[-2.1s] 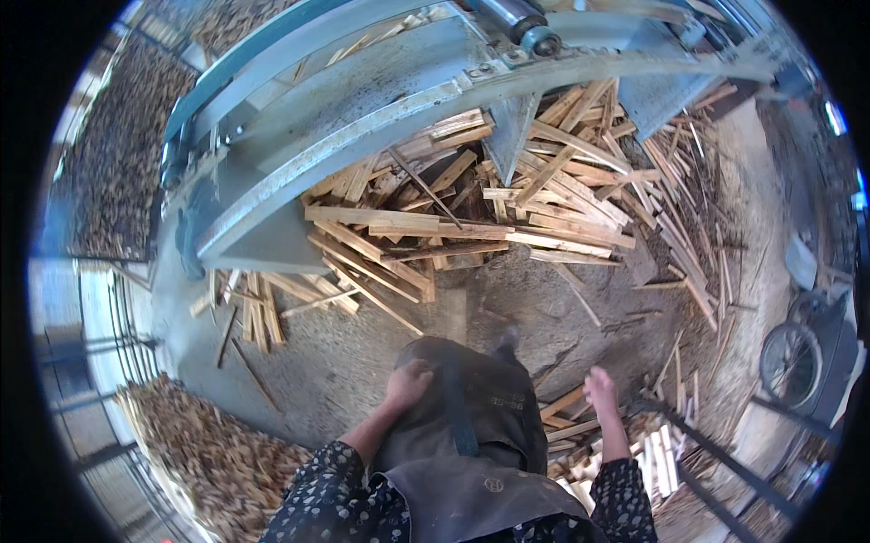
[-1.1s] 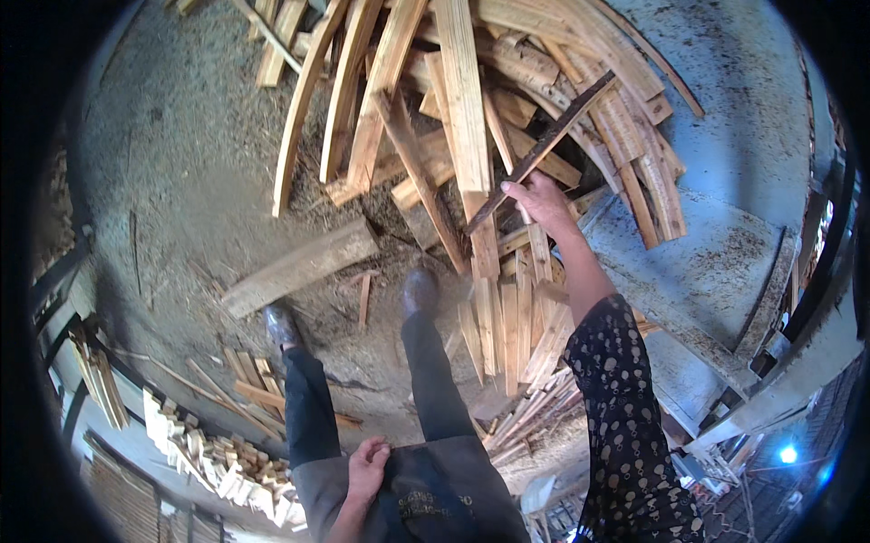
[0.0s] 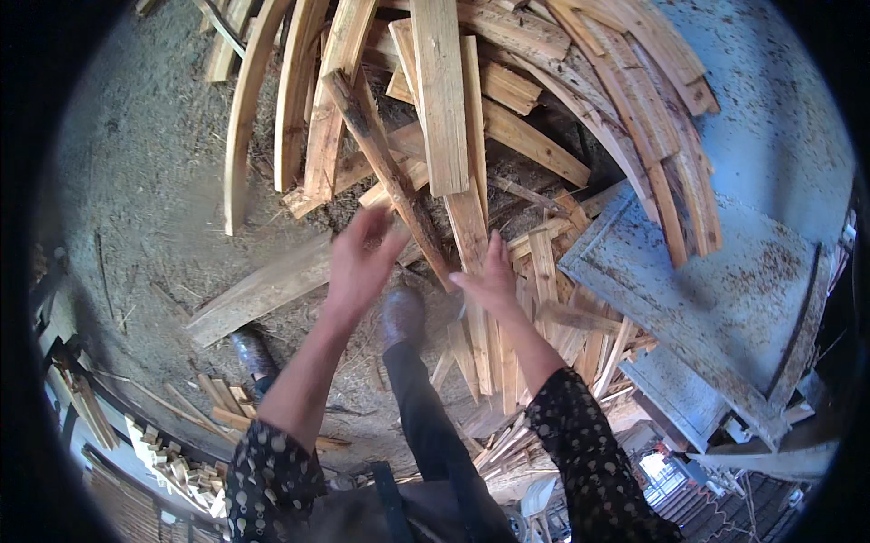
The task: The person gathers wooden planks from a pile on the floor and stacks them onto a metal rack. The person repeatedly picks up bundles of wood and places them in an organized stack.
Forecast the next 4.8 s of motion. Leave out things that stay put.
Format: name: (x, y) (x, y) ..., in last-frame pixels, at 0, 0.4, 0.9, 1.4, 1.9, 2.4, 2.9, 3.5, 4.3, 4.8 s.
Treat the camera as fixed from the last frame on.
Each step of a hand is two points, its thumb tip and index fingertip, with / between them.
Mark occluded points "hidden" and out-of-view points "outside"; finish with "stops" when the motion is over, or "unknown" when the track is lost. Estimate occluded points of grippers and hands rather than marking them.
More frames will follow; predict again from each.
wide pale plank: (439, 95) (414, 156) (290, 347) (185, 379) (165, 285) (164, 256) (164, 256) (164, 256) (164, 256) hidden
pair of reddish wood offcuts: (469, 217) (487, 178) (427, 360) (530, 491) hidden hidden hidden hidden hidden hidden
narrow pale plank: (242, 115) (242, 115) (242, 115) (242, 115) (242, 115) (242, 115) (245, 159) (181, 264) (190, 277) (190, 277)
long tan plank: (292, 95) (292, 95) (292, 95) (292, 95) (292, 95) (292, 95) (278, 60) (189, 257) (200, 271) (200, 271)
wide orange-tinted plank: (330, 102) (330, 102) (330, 102) (330, 102) (330, 102) (362, 44) (301, 72) (207, 247) (214, 234) (214, 234)
bark-covered wood strip: (387, 176) (387, 176) (387, 176) (387, 176) (387, 176) (387, 176) (387, 176) (387, 176) (200, 226) (216, 322)
left hand: (402, 237)/(389, 220) (419, 253)/(416, 227) (393, 514)/(381, 481) (312, 510)/(303, 488) (260, 396)/(242, 363) (236, 243)/(201, 220) (281, 243)/(259, 211) (227, 322)/(199, 308) (325, 345)/(315, 293) (248, 376)/(280, 347)
right hand: (461, 274)/(501, 232) (498, 305)/(511, 281) (509, 508)/(452, 469) outside/(563, 536) (226, 345)/(234, 312) (329, 157)/(346, 149) (286, 219)/(302, 212) (292, 323)/(299, 290) (155, 317)/(148, 208) (339, 432)/(339, 372)

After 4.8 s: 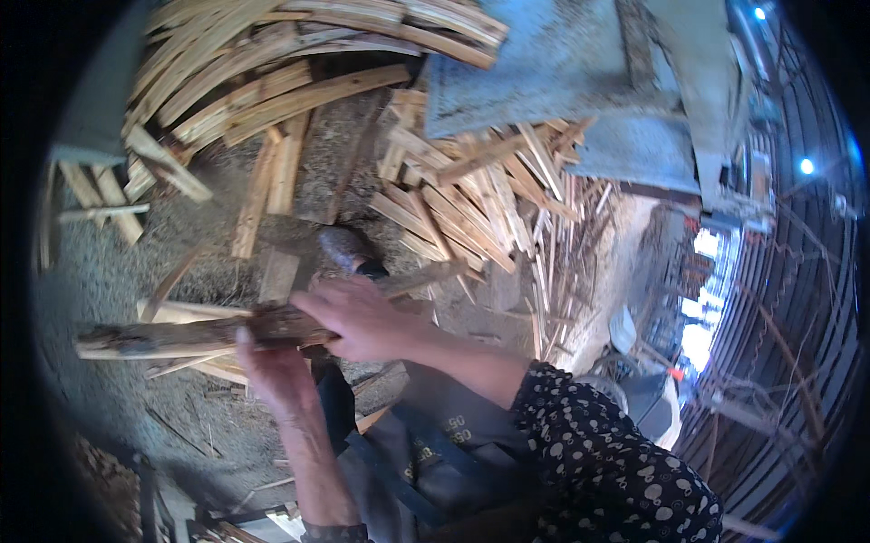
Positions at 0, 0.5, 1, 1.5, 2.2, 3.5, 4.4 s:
pinkish knotty planks: hidden hidden (376, 4) (369, 34) (324, 130) (189, 327) hidden
long knotty plank: hidden hidden outside outside outside (264, 15) (233, 362)
left hand: (251, 330)/(262, 308) (398, 364)/(391, 351) (587, 248)/(596, 110) (377, 157)/(375, 153) (389, 152)/(358, 155) (255, 157)/(258, 156) (262, 369)/(245, 378)
right hand: (340, 342)/(305, 300) (548, 334)/(548, 315) (438, 17)/outside (443, 65)/(445, 46) (412, 239)/(411, 197) (283, 21)/(308, 3) (326, 316)/(301, 288)

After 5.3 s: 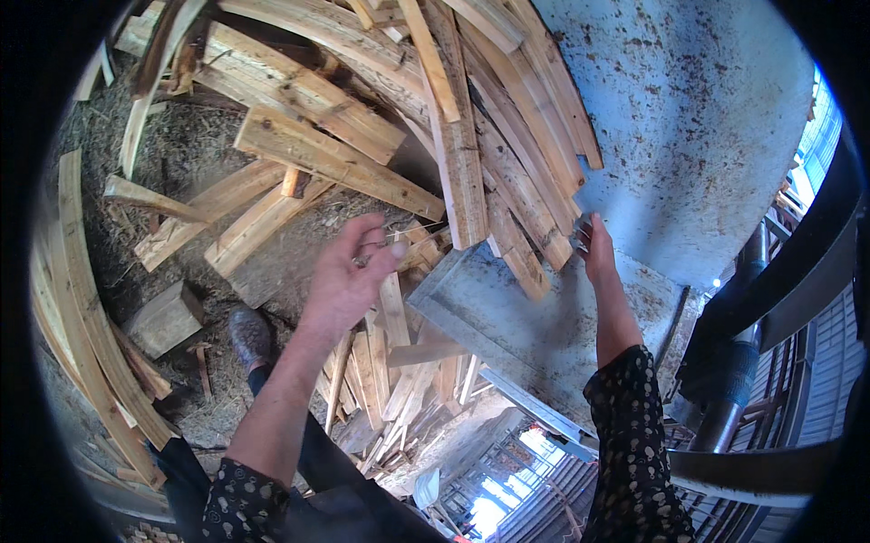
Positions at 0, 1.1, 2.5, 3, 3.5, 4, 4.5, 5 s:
bundle of wooden planks: (496, 156) (459, 215) outside outside (286, 513) outside (58, 387) (53, 355)
left hand: (398, 252)/(377, 223) (448, 246)/(440, 237) outside outside (265, 505)/(257, 492) outside (108, 447)/(106, 420) (87, 385)/(69, 369)
right hand: (591, 214)/(582, 217) (537, 268)/(514, 270) outside outside (303, 515)/(294, 487) outside/(312, 538) (120, 469)/(95, 401) (113, 421)/(95, 383)

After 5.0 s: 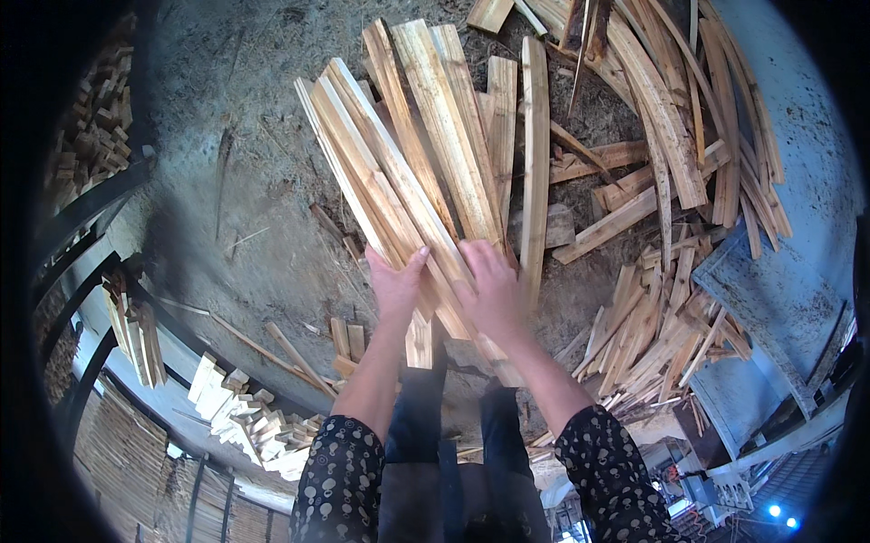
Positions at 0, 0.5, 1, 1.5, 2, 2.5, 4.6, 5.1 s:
bundle of wooden planks: (408, 204) (409, 209) (415, 214) (430, 196) (432, 188) (424, 199) hidden hidden
left hand: (425, 250)/(383, 235) (408, 265)/(371, 232) (412, 259)/(372, 229) (379, 208)/(369, 198) (358, 224)/(358, 219) (360, 232)/(373, 227) unknown
right hand: (453, 288)/(459, 246) (436, 249)/(446, 251) (597, 430)/(602, 422) (565, 245)/(578, 223) (530, 179)/(514, 180) (488, 168)/(469, 185) unknown

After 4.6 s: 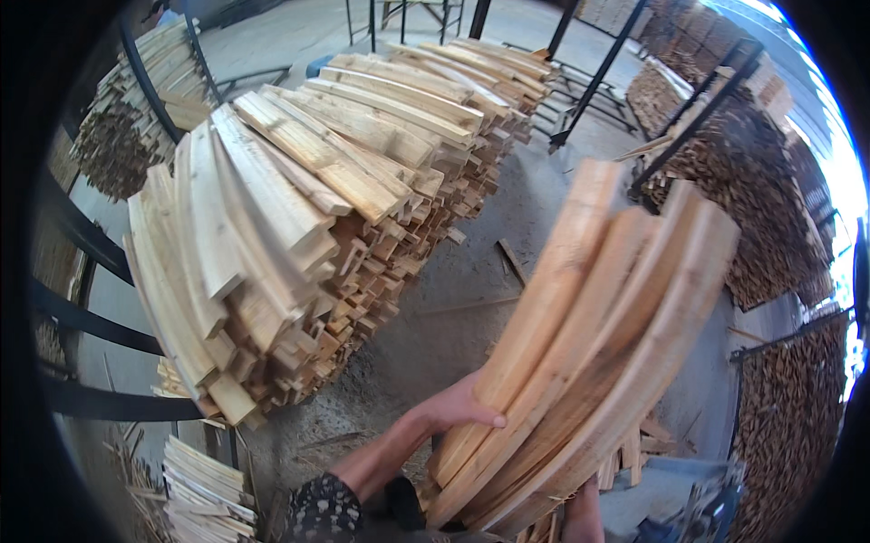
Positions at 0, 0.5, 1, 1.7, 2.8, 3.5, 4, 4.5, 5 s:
bundle of wooden planks: (591, 360) (622, 208) (557, 65) (489, 59) (474, 62) hidden hidden hidden hidden
left hand: (505, 424)/(519, 371) (586, 229)/(581, 226) (548, 98)/(541, 105) (474, 92)/(451, 82) (505, 103)/(486, 100) (544, 242)/(524, 252) (491, 340)/(480, 351) (485, 482)/(487, 472) (470, 533)/(469, 522)
right hand: (566, 460)/(553, 446) (633, 299)/(617, 295) (598, 114)/(584, 116) (487, 73)/(484, 62) (504, 92)/(487, 96) (541, 236)/(525, 254) (471, 328)/(455, 337) (425, 485)/(418, 488) outside

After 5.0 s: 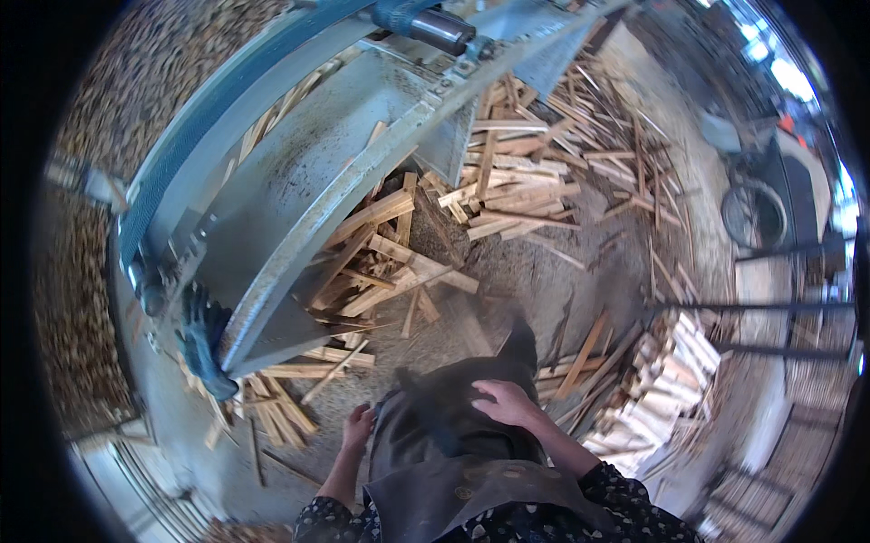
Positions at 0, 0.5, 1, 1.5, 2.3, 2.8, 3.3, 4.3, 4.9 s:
smooth tan plank: (424, 265) (424, 265) (424, 265) (440, 272) (468, 359) (462, 389) stops
wide pale grained plank: hidden (382, 294) (382, 294) (399, 271) (463, 350) (440, 357) stops
tapered bark-edged plank: hidden hidden (418, 283) (418, 283) (418, 283) (418, 283) (411, 306) (461, 385) (458, 390)
thin orange slat: hidden (369, 279) (369, 279) (369, 279) (369, 279) (369, 279) (433, 253) (463, 341) (464, 346)
left hand: (373, 410)/(370, 405) (490, 373)/(486, 369) (527, 370)/(524, 369) (463, 262)/(457, 275) (511, 342)/(512, 341) (429, 303)/(434, 300) (477, 291)/(483, 287) (533, 356)/(524, 374) (524, 371)/(527, 367)
right hand: (475, 404)/(476, 384) (579, 305)/(569, 292) (455, 271)/(444, 262) (413, 267)/(416, 261) (516, 327)/(515, 323) (379, 267)/(384, 264) (497, 254)/(488, 250) (516, 319)/(505, 319) (512, 321)/(503, 320)

